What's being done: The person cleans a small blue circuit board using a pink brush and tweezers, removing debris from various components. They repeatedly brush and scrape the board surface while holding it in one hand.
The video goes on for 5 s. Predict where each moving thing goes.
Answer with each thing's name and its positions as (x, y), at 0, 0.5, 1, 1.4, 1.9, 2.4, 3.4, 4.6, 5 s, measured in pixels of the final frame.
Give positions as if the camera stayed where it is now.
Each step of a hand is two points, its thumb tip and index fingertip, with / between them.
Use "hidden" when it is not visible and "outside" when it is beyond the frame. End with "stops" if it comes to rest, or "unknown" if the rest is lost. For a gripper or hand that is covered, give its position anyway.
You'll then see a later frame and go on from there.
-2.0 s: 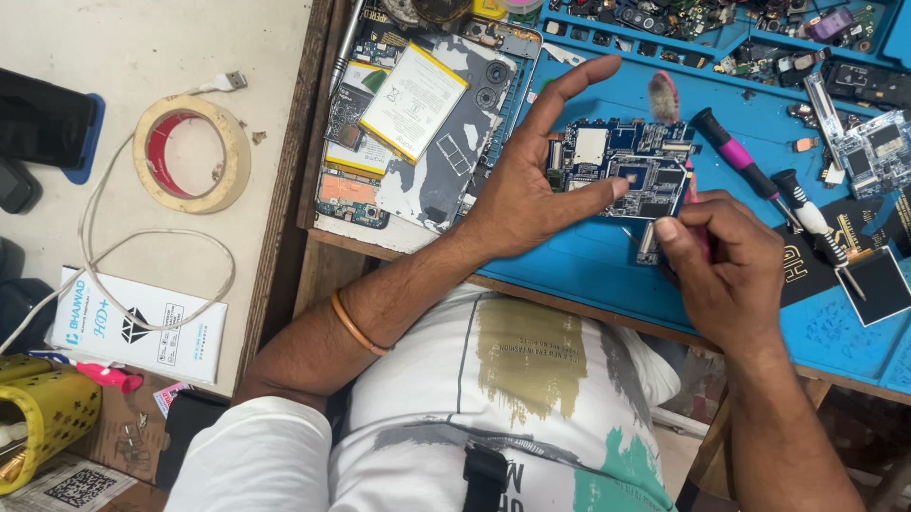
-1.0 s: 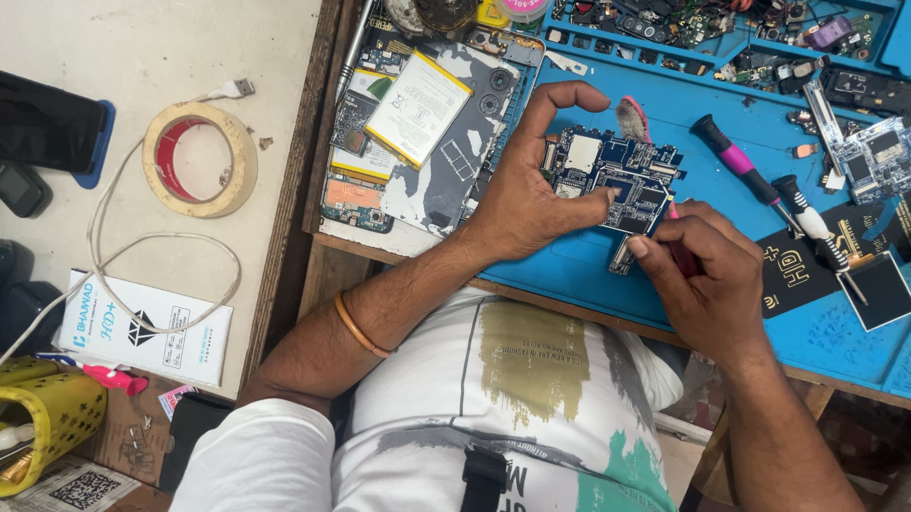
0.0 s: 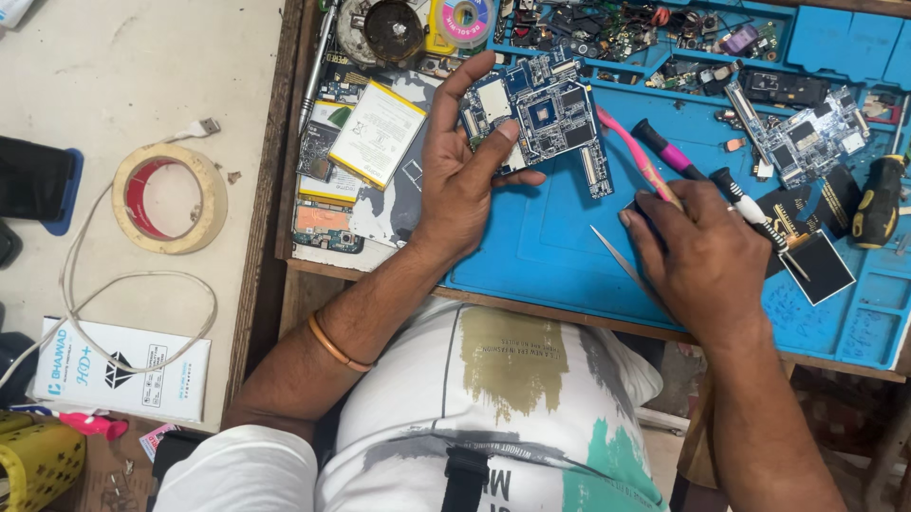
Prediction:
small blue circuit board: (535, 114) (541, 118) (542, 121) (543, 125) (553, 137) (561, 152) (563, 162) (609, 179) (626, 167)
pink toothbrush: (649, 171) (711, 138) (691, 148) (684, 154) (690, 166) (697, 157) (703, 157) (666, 160) (672, 146)
left hand: (512, 128)/(486, 56) (519, 133)/(494, 58) (522, 135)/(497, 58) (524, 139)/(497, 61) (534, 149)/(515, 67) (554, 172)/(546, 87) (556, 177)/(549, 110) (593, 235)/(590, 135) (618, 254)/(611, 110)
right hand: (625, 217)/(643, 198) (682, 196)/(687, 194) (655, 211)/(666, 194) (648, 225)/(663, 197) (666, 223)/(669, 201) (673, 221)/(676, 198) (674, 211)/(684, 191) (660, 211)/(657, 215) (674, 208)/(666, 218)

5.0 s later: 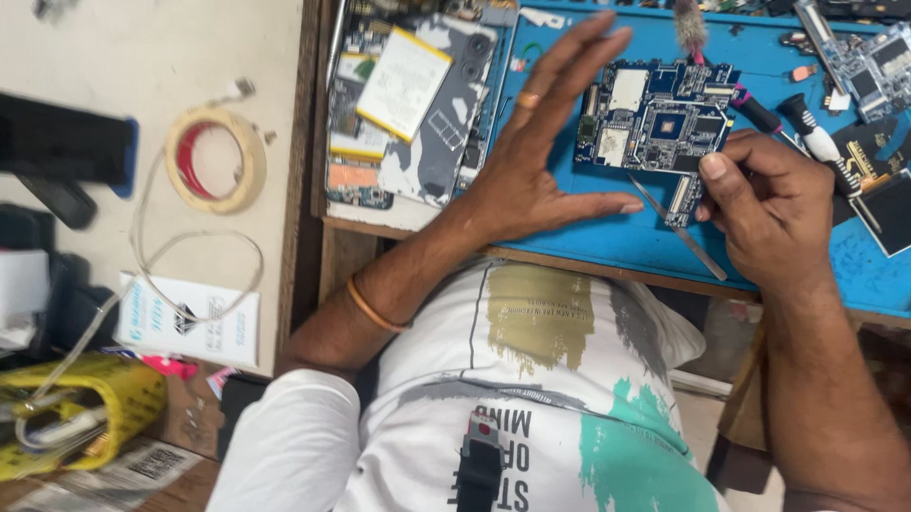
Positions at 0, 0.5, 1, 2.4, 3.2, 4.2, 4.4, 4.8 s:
small blue circuit board: (658, 119) (687, 103) (681, 126) (641, 128) (616, 80) (606, 70) stops
pink toothbrush: (710, 92) (738, 95) (729, 105) (719, 111) (674, 136) (697, 121) (658, 141) (701, 136)
left hand: (642, 210)/(627, 46) (546, 330)/(465, 236) (533, 332)/(482, 263) (628, 171)/(621, 59) (589, 99)/(586, 15) (567, 81)/(567, 13) (566, 78)/outside (563, 83)/(568, 7)
right hand: (711, 161)/(703, 174) (743, 154)/(726, 170) (737, 170)/(718, 186) (710, 171)/(702, 157) (710, 178)/(704, 163) (716, 164)/(713, 132) (689, 181)/(690, 149) (718, 162)/(717, 135)

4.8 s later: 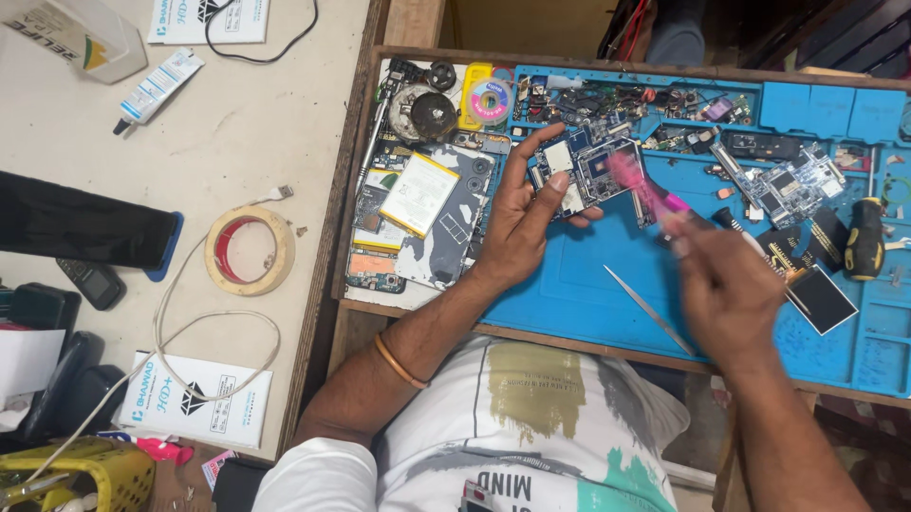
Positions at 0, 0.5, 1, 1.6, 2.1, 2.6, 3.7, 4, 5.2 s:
small blue circuit board: (589, 166) (591, 185) (581, 189) (574, 176) (576, 174) (580, 178) (575, 177) (582, 179) (616, 228)
pink toothbrush: (665, 220) (704, 188) (667, 206) (676, 206) (662, 222) (642, 234) (677, 255) stops
metal tweezers: (649, 310) (649, 310) (649, 310) (649, 310) (649, 310) (649, 310) (639, 304) (645, 302) (710, 301)
left hand: (558, 178)/(557, 128) (571, 183)/(568, 140) (588, 202)/(566, 147) (571, 187)/(550, 137) (569, 186)/(549, 133) (576, 192)/(556, 138) (571, 189)/(548, 136) (581, 198)/(552, 148) (615, 241)/(621, 183)
right hand: (680, 239)/(676, 218) (717, 242)/(711, 219) (682, 245)/(672, 234) (682, 238)/(677, 225) (674, 251)/(683, 225) (655, 259)/(659, 233) (644, 317)/(661, 305) (654, 315)/(668, 306) (688, 286)/(685, 268)

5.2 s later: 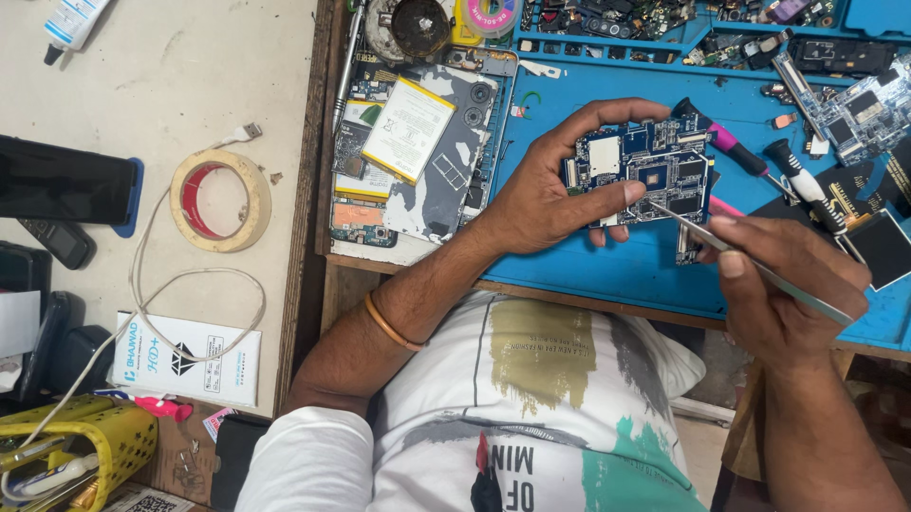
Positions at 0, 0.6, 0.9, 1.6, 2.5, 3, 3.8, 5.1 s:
small blue circuit board: (642, 175) (644, 174) (644, 174) (644, 173) (638, 169) (646, 164) stops
metal tweezers: (752, 263) (746, 255) (746, 254) (741, 252) (733, 255) (743, 239) (727, 237) (681, 246)
left hand: (639, 193)/(653, 115) (641, 194)/(653, 120) (640, 194)/(654, 114) (640, 192)/(650, 117) (632, 168)/(647, 113) (629, 162)/(638, 113) (624, 157)/(626, 111) (620, 158)/(626, 115)
right hand: (725, 245)/(724, 221) (718, 232)/(717, 215) (720, 232)/(713, 217) (717, 233)/(714, 216) (706, 233)/(704, 219) (713, 221)/(711, 207) (682, 230)/(690, 206) (665, 236)/(659, 216)

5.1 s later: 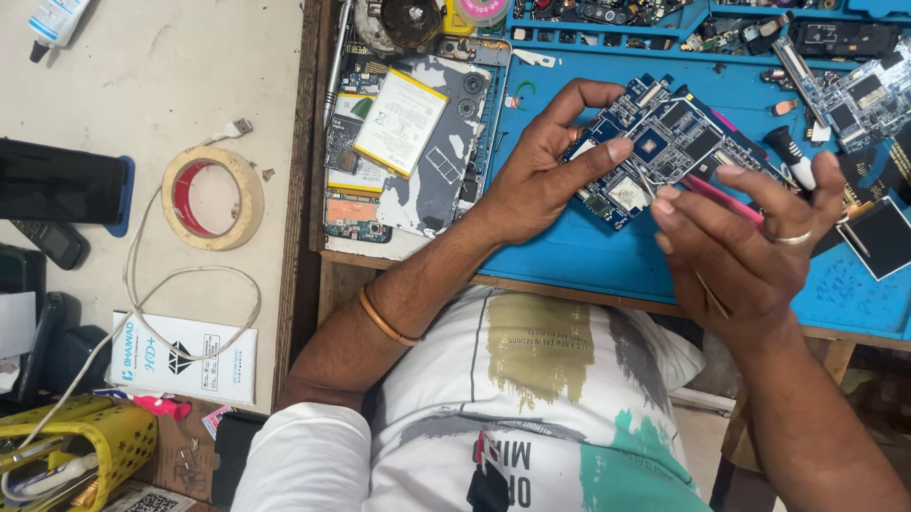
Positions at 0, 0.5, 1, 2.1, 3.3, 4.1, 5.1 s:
small blue circuit board: (648, 148) (646, 147) (641, 145) (620, 154) (630, 156) (628, 145) (644, 157)
metal tweezers: (683, 238) (697, 232) (710, 227) (734, 212) (759, 225) (828, 202) (718, 210)
left hand: (621, 147)/(628, 103) (620, 149)/(624, 105) (617, 146)/(621, 103) (625, 170)/(619, 108) (616, 176)/(623, 109) (618, 157)/(620, 106) (637, 178)/(644, 120)
right hand: (667, 227)/(661, 207) (673, 219)/(665, 209) (676, 218)/(676, 196) (704, 196)/(715, 169) (715, 192)/(709, 198) (814, 191)/(793, 189) (697, 219)/(692, 178)

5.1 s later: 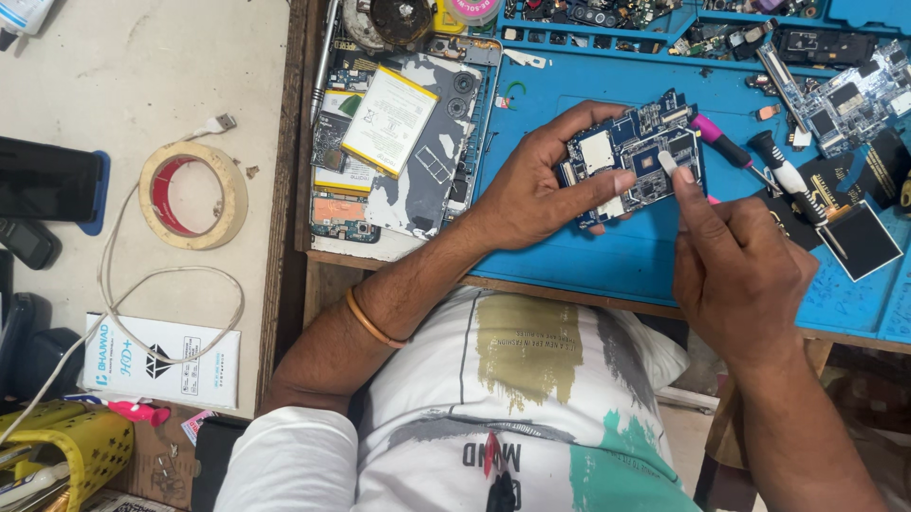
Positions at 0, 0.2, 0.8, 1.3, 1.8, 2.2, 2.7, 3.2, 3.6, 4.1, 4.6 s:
small blue circuit board: (633, 158) (631, 159) (638, 161) (639, 161) (629, 169) (624, 178) (628, 187) (624, 188) (625, 180) (634, 171) (590, 107)
metal tweezers: (705, 210) (699, 208) (698, 201) (684, 209) (688, 201) (679, 206) (685, 212) (680, 210) (693, 189) (696, 181) hidden
left hand: (627, 179)/(633, 122) (625, 180)/(634, 119) (633, 191)/(642, 123) (631, 187)/(641, 119) (620, 154)/(640, 135) (617, 161)/(636, 147) (620, 160)/(637, 151) (622, 163)/(639, 153) (620, 155)/(643, 145) (619, 161)/(639, 141) (578, 106)/(583, 79)
right hand: (684, 219)/(680, 179) (681, 222)/(676, 177) (678, 205)/(677, 171) (674, 208)/(666, 172) (682, 210)/(664, 183) (687, 209)/(653, 186) (682, 214)/(656, 192) (680, 214)/(652, 193) (695, 202)/(669, 175) (705, 197)/(682, 162) (741, 181)/(725, 159)

